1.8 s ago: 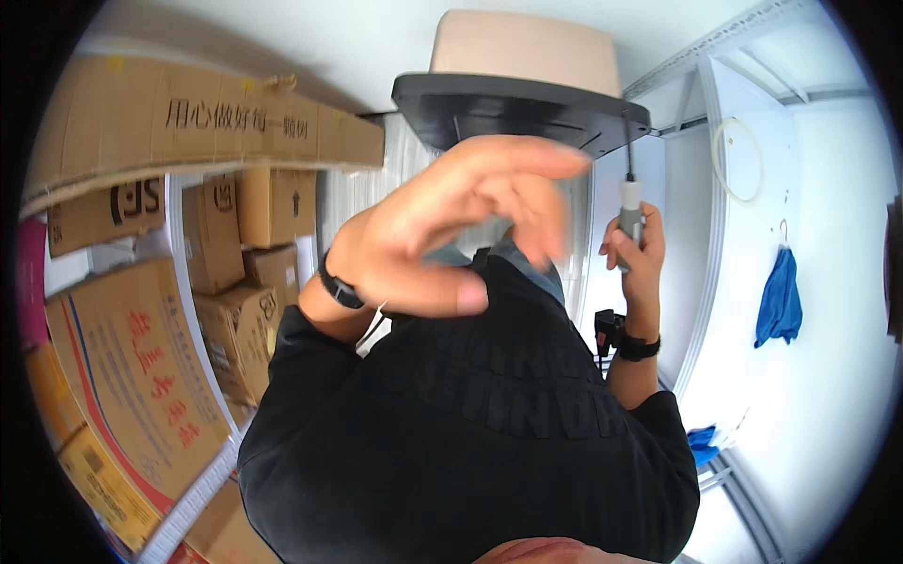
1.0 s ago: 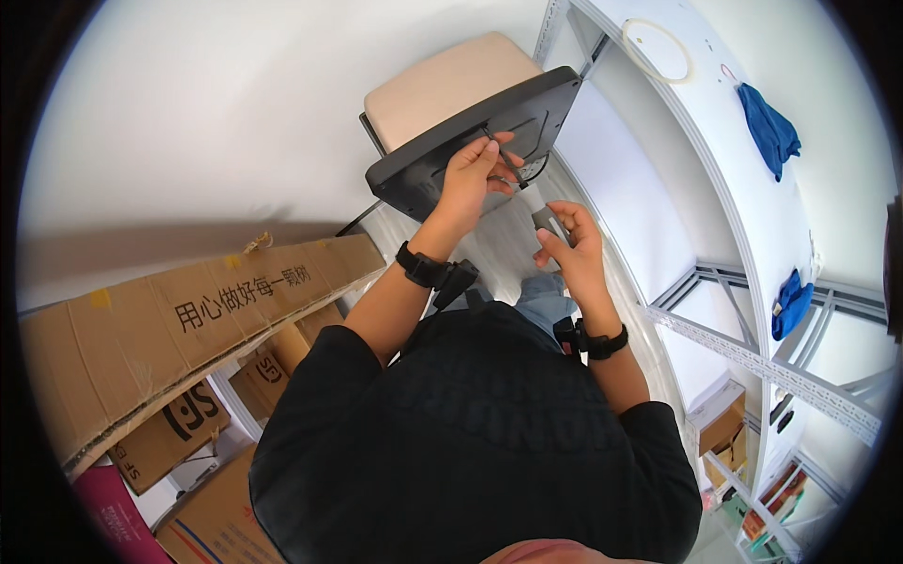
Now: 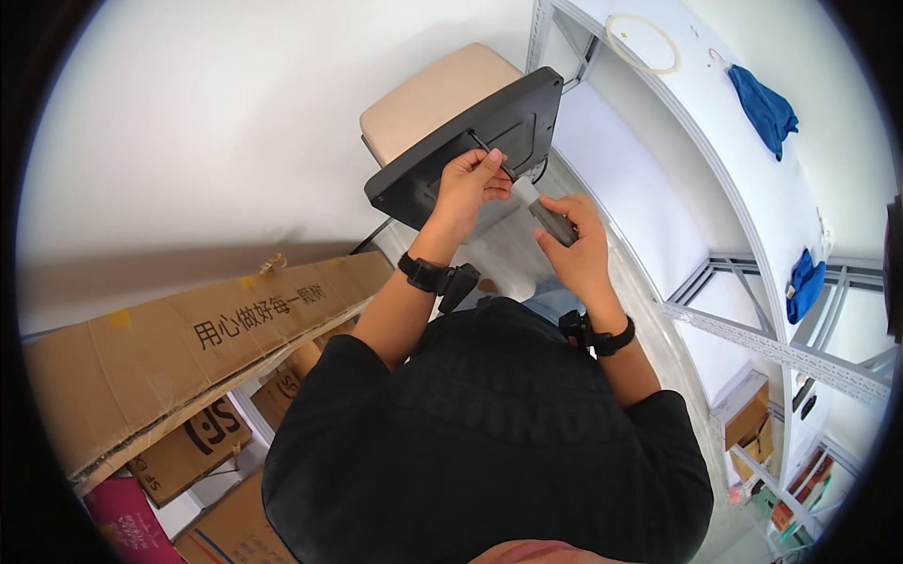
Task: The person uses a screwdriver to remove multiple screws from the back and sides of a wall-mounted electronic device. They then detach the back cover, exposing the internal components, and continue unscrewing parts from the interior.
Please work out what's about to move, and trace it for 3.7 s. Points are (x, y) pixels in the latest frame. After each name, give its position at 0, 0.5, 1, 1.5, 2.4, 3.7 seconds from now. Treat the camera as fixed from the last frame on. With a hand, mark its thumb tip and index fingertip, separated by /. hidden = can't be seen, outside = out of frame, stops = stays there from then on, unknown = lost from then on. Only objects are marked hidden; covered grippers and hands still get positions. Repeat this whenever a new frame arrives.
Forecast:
gray-handled screwdriver: (525, 190) (520, 194) (523, 200) (520, 202) (524, 202) (529, 209)
left hand: (495, 151)/(503, 163) (500, 159)/(511, 158) (513, 188)/(521, 171) (517, 189)/(525, 175) (516, 190)/(524, 170) (465, 144)/(490, 138)
right hand: (543, 223)/(549, 194) (540, 233)/(548, 198) (553, 225)/(541, 208) (542, 235)/(536, 212) (552, 227)/(541, 213) (558, 235)/(547, 218)

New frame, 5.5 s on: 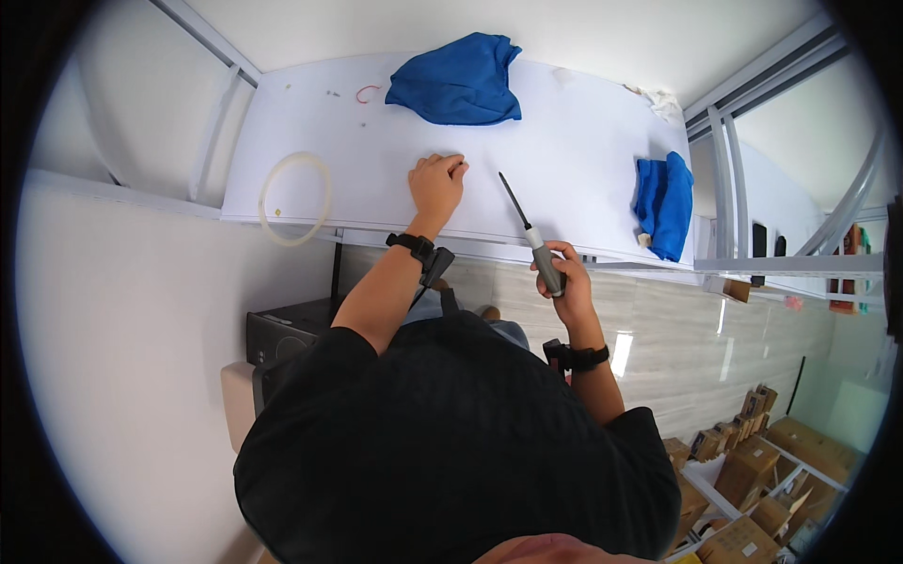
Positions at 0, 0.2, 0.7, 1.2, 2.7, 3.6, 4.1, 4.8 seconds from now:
gray-handled screwdriver: (535, 237) (536, 240) (383, 298) (336, 379) (318, 381) (323, 384) (325, 381) (334, 380)
left hand: (464, 166)/(461, 161) (462, 167)/(456, 156) (319, 295)/(329, 281) (289, 365)/(295, 349) (285, 363)/(289, 354) (285, 365)/(285, 352) (287, 362)/(284, 351) (273, 368)/(282, 354)
right hand: (557, 260)/(545, 246) (560, 263)/(547, 249) (417, 297)/(402, 294) (360, 378)/(351, 372) (347, 395)/(333, 368) (343, 391)/(335, 381) (345, 399)/(337, 375) (354, 392)/(346, 377)

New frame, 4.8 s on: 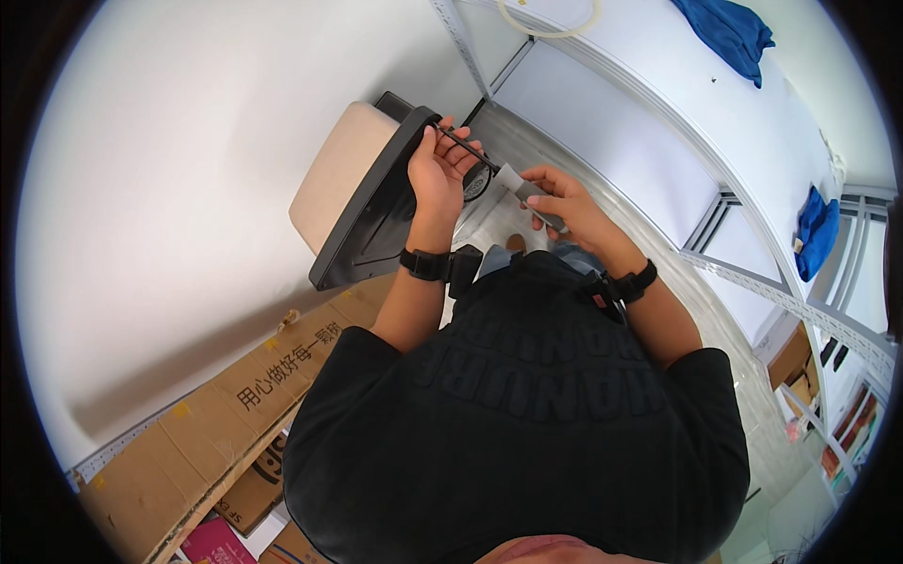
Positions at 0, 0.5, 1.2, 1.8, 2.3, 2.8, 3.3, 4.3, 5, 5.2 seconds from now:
gray-handled screwdriver: (508, 176) (544, 185) (708, 221) (767, 187) (763, 182) (730, 167) (513, 237) (384, 308) stops
small dark screw: hidden (482, 131) (687, 143) (745, 122) (744, 116) (743, 110) hidden hidden hidden hidden
left hand: (430, 129)/(451, 120) (475, 127)/(486, 124) (666, 134)/(678, 137) (735, 122)/(732, 119) (725, 111)/(725, 106) (697, 104)/(698, 100) (444, 216)/(454, 199) (343, 271)/(351, 255) stops
right hand: (530, 200)/(520, 182) (567, 210)/(557, 190) (712, 250)/(709, 233) (774, 212)/(767, 196) (770, 206)/(763, 192) (742, 197)/(731, 173) (549, 251)/(533, 239) (410, 332)/(404, 310) (400, 330)/(394, 308) (400, 339)/(399, 305)

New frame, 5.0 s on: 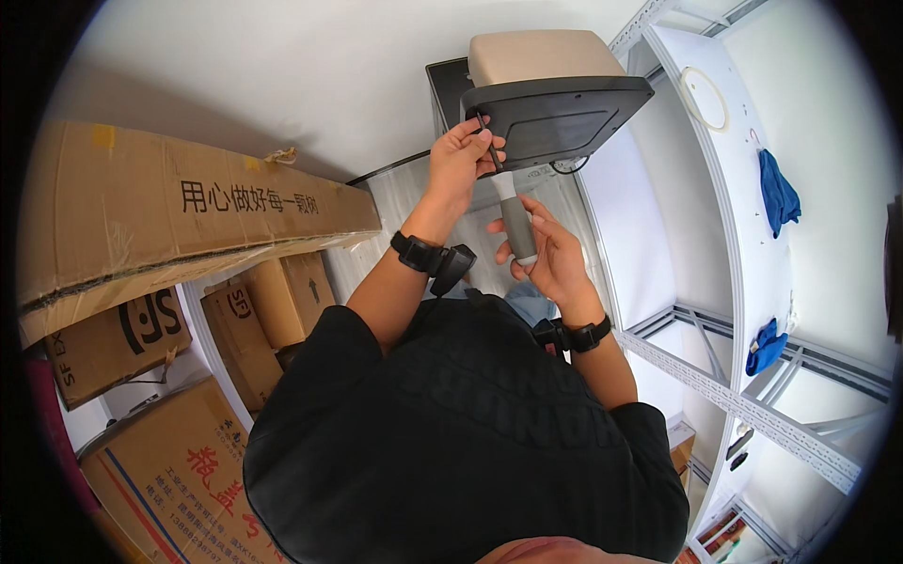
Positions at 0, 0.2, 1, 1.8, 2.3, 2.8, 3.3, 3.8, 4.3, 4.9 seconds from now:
gray-handled screwdriver: (504, 185) (501, 187) (498, 189) (498, 188) (496, 191) (492, 194) (499, 201) (579, 235) (700, 280) (739, 261)
small dark screw: hidden hidden hidden hidden hidden hidden (477, 117) (556, 158) (675, 176) (743, 194)
left hand: (485, 130)/(489, 120) (488, 131)/(489, 124) (493, 133)/(488, 126) (488, 132)/(485, 127) (487, 128)/(486, 127) (478, 129)/(486, 125) (477, 136)/(486, 126) (549, 155)/(558, 158) (712, 207)/(710, 209) (739, 193)/(741, 192)
right hand: (531, 218)/(513, 197) (511, 229)/(512, 200) (500, 232)/(498, 210) (489, 239)/(492, 212) (494, 239)/(496, 214) (504, 236)/(494, 208) (511, 246)/(506, 213) (603, 265)/(584, 243) (710, 308)/(696, 289) (744, 285)/(734, 271)

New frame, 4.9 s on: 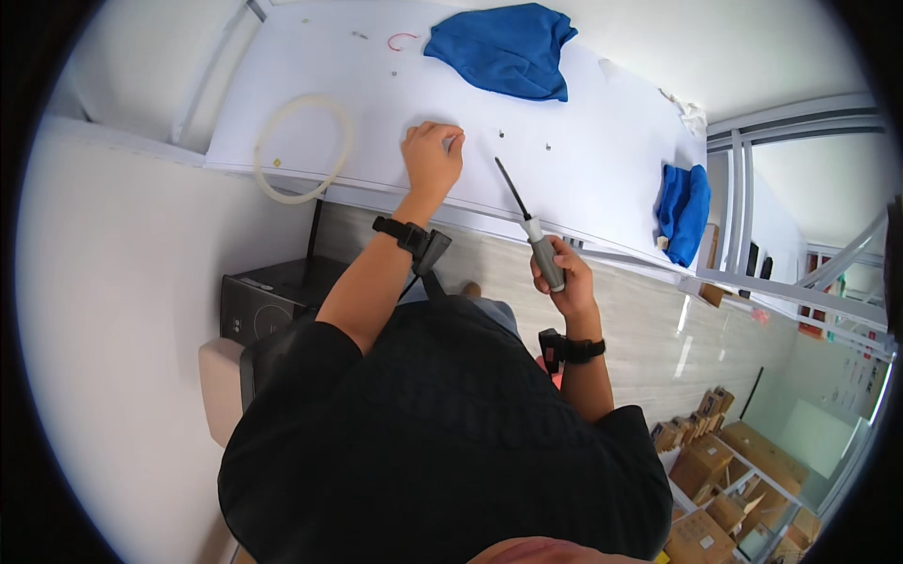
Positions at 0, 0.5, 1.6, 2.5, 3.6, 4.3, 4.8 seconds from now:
gray-handled screwdriver: (532, 228) (517, 195) (343, 433) stops
left hand: (457, 138)/(457, 135) (444, 134)/(443, 123) (305, 425)/(303, 416) stops
right hand: (560, 255)/(538, 244) (550, 212)/(522, 206) (357, 436)/(357, 432) (352, 443)/(350, 440) (356, 444)/(351, 429) (359, 446)/(352, 424) (354, 447)/(350, 435)

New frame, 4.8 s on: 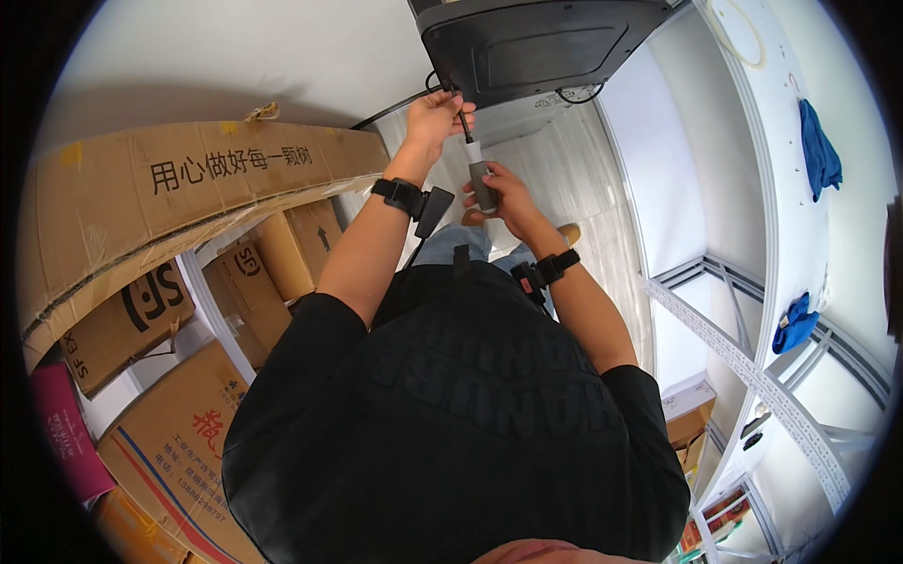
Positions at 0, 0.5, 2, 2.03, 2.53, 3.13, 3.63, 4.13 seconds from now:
gray-handled screwdriver: (474, 152) (477, 152) (688, 241) (695, 246) (739, 246) (762, 217) (752, 172) (647, 125)
small dark screw: hidden hidden (706, 179) (715, 184) (779, 153) (783, 145) stops
left hand: (462, 96)/(463, 98) (460, 95)/(461, 97) (693, 167)/(692, 171) (703, 172)/(702, 175) (769, 146)/(766, 145) (771, 145)/(775, 144) (748, 112)/(749, 110) (614, 69)/(619, 73)
right hand: (478, 178)/(474, 168) (473, 184)/(478, 168) (694, 261)/(683, 250) (701, 264)/(690, 254) (740, 264)/(732, 255) (767, 235)/(756, 225) (760, 194)/(747, 184) (665, 146)/(654, 137)

